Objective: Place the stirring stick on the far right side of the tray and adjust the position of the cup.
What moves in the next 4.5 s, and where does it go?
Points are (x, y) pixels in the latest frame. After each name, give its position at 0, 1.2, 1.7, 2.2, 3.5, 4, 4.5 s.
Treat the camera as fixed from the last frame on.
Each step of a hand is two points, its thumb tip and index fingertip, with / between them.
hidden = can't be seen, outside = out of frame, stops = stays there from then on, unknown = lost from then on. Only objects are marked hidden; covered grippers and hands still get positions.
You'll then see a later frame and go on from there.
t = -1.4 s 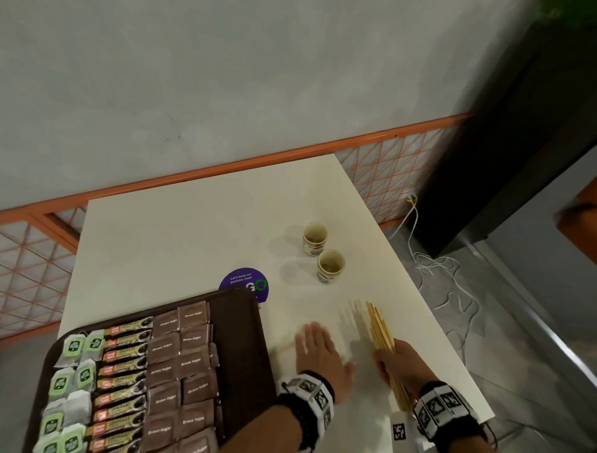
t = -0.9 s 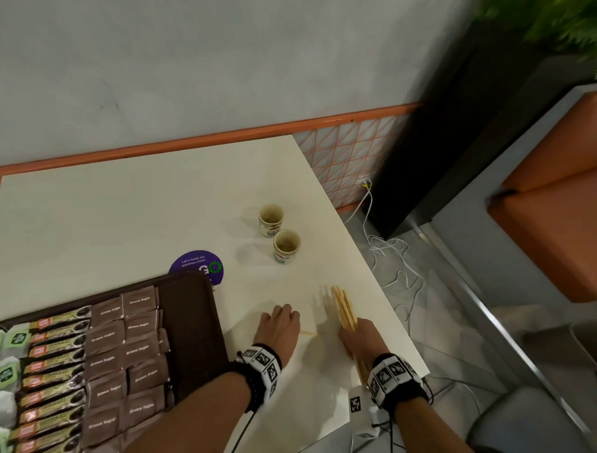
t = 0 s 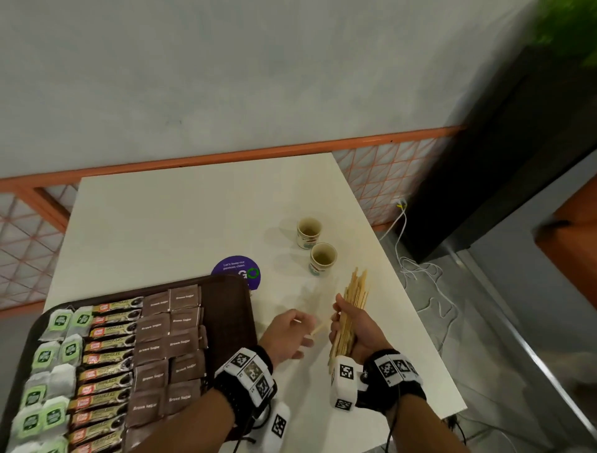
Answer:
bundle of wooden stirring sticks: (348, 318) (287, 343) (247, 375) (194, 418) (233, 361) (226, 275) (226, 275)
dark brown tray of tea bags and sachets: (135, 370) (135, 370) (135, 370) (135, 370) (135, 370) (135, 370) (152, 357)
left hand: (314, 314)/(313, 322) (264, 282)/(296, 307) (210, 328)/(212, 355) (169, 348)/(178, 365) (93, 410)/(99, 417) (0, 421)/outside outside/(11, 447)
right hand: (334, 297)/(335, 309) (278, 348)/(265, 326) (193, 376)/(196, 358) (136, 442)/(139, 444) (211, 363)/(218, 357) (246, 381)/(255, 381) (261, 378)/(265, 379)

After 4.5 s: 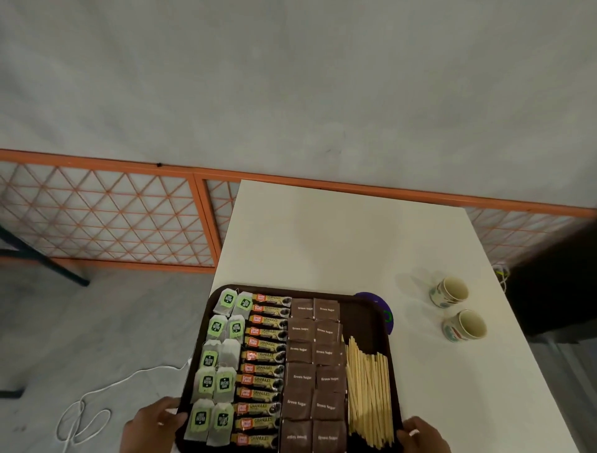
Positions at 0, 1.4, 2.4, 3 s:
dark brown tray of tea bags and sachets: (294, 371) (297, 294) stops
patterned paper cup: (449, 292) (449, 292) (451, 294) (400, 274)
patterned paper cup: (465, 326) (465, 326) (463, 338) (408, 313)
left hand: (188, 421)/(187, 414) (203, 318)/(198, 326) (457, 310)/(448, 285) (410, 289)/(398, 265)
right hand: (392, 433)/(400, 437) (421, 373)/(423, 381) (443, 349)/(460, 328) (395, 326)/(404, 303)

